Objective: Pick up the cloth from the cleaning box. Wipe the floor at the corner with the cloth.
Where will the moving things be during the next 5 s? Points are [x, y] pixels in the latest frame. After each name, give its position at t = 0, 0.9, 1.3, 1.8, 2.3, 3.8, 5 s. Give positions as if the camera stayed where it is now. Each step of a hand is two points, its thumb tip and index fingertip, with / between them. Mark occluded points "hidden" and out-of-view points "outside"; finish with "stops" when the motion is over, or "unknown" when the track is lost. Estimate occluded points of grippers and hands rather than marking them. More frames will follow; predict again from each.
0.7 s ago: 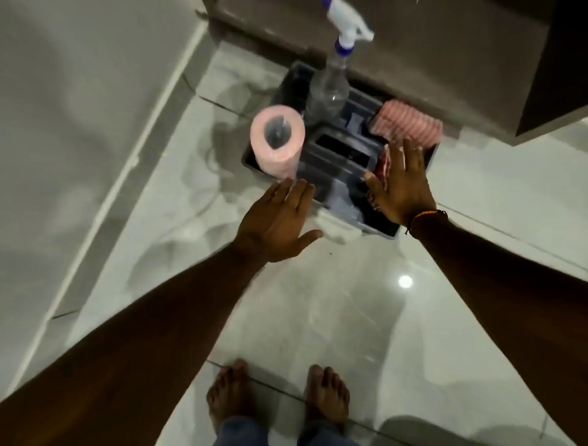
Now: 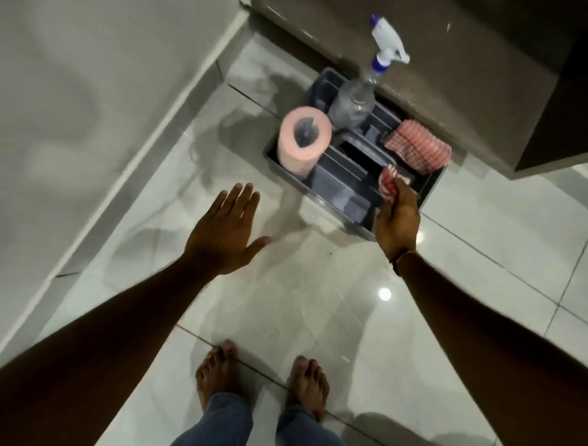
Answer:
small red and white cloth: [390, 183] [175, 199] [217, 112] [175, 147] [117, 226] [99, 248] [205, 104]
left hand: [269, 232]/[248, 196] [158, 288]/[127, 266] [161, 288]/[126, 265] [161, 284]/[126, 263] [158, 285]/[118, 267] [146, 291]/[104, 278] [147, 286]/[96, 273]
right hand: [388, 205]/[393, 182] [186, 224]/[172, 202] [219, 130]/[206, 102] [183, 178]/[166, 155] [127, 252]/[104, 237] [107, 272]/[87, 257] [203, 131]/[196, 114]

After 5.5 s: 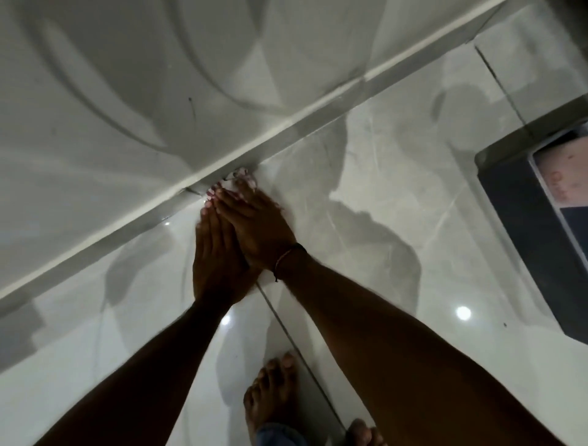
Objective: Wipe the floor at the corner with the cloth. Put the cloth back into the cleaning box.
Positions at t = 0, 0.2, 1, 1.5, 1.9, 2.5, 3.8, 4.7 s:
small red and white cloth: [235, 186] [251, 177] [477, 45] [384, 100] [235, 184] [414, 80] [274, 216] outside
left hand: [269, 249]/[221, 209] [266, 249]/[218, 211] [265, 249]/[214, 207] [266, 248]/[214, 208] [260, 250]/[219, 209] [265, 250]/[213, 209] [262, 283]/[212, 221] [587, 314]/outside
right hand: [236, 219]/[219, 201] [257, 209]/[231, 181] [444, 68]/[463, 57] [363, 130]/[363, 103] [226, 219]/[217, 195] [403, 121]/[388, 87] [292, 256]/[264, 231] outside

